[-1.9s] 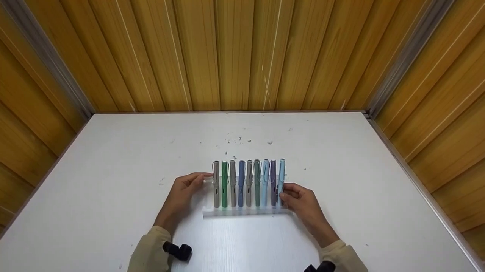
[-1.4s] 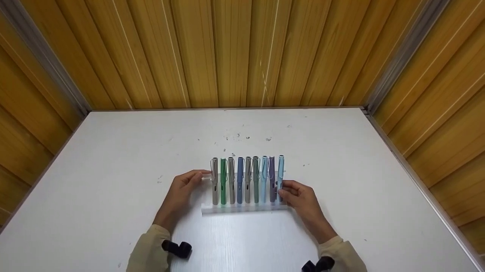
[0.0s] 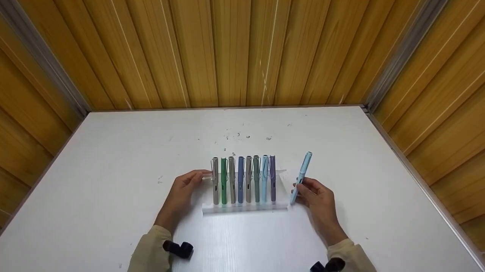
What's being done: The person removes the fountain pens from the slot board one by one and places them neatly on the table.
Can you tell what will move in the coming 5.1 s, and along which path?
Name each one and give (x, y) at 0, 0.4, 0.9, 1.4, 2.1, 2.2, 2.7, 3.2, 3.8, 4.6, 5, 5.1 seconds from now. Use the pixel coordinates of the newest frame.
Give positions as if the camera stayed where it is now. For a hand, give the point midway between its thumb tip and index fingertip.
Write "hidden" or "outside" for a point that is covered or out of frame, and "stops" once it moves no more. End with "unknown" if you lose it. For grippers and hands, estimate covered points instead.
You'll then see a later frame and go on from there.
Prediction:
light blue fountain pen: hidden (308, 190) (299, 204) (276, 216) (242, 223) (238, 223) (217, 230) (208, 239) (206, 245) stops

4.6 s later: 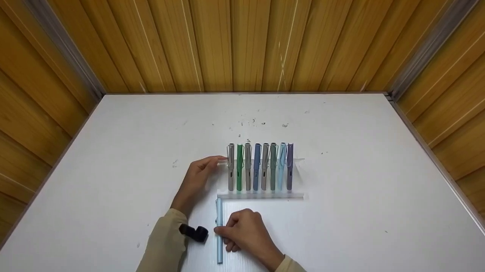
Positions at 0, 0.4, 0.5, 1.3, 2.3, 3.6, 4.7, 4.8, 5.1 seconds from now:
purple fountain pen: (289, 167) (289, 167) (289, 167) (289, 167) (300, 166) (328, 177) (298, 210) (294, 213) (279, 218)
right hand: (223, 236) (237, 220) (245, 216) (298, 174) (297, 173) (326, 185) (300, 216) (295, 219) (280, 225)

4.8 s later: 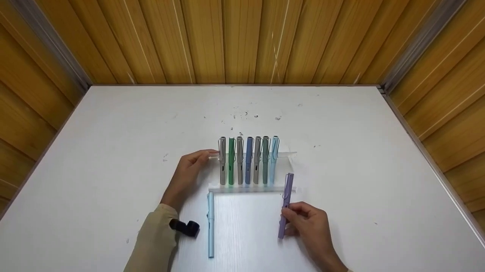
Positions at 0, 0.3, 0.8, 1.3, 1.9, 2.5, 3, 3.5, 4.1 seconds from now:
purple fountain pen: (286, 206) (271, 211) (254, 215) (238, 216) (226, 222) (223, 222) stops
right hand: (287, 212) (272, 219) (255, 222) (239, 221) (227, 227) (226, 228) (225, 229) (226, 225) (261, 184)

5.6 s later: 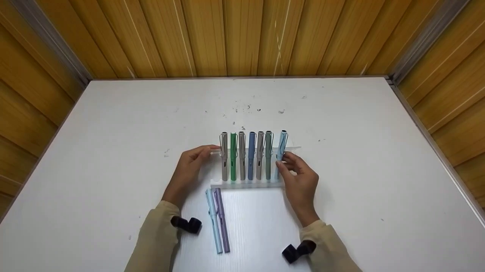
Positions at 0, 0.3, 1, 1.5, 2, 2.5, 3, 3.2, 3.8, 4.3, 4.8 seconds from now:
light blue fountain pen: (280, 154) (291, 151) (321, 153) (328, 168) (318, 177) (300, 190) (272, 208) (262, 211) (241, 211) (234, 213) (234, 217)
right hand: (285, 159) (295, 156) (323, 157) (330, 171) (322, 181) (303, 192) (274, 208) (265, 211) (244, 213) (236, 214) (235, 219)

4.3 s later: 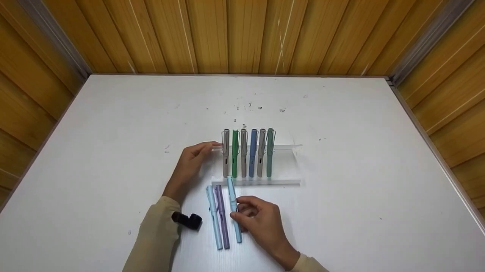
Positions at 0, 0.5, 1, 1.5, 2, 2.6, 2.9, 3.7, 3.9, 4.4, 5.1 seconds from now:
gray-green fountain pen: (270, 153) (270, 153) (270, 153) (270, 153) (270, 153) (270, 153) (269, 153) (278, 152) (284, 150) (304, 149) (331, 159)
right hand: (236, 211) (236, 216) (234, 221) (233, 220) (243, 201) (280, 162) (275, 161) (280, 159) (285, 156) (306, 156) (330, 167)

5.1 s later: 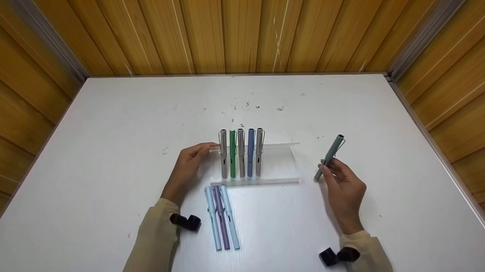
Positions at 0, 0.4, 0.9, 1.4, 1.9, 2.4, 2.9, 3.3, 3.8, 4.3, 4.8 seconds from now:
gray-green fountain pen: (329, 157) (323, 164) (311, 174) (295, 180) (277, 186) (256, 195) (242, 203) (239, 214) stops
right hand: (329, 165) (324, 172) (311, 182) (296, 188) (279, 194) (259, 202) (244, 211) (243, 220) (243, 224) (241, 223) (249, 206)

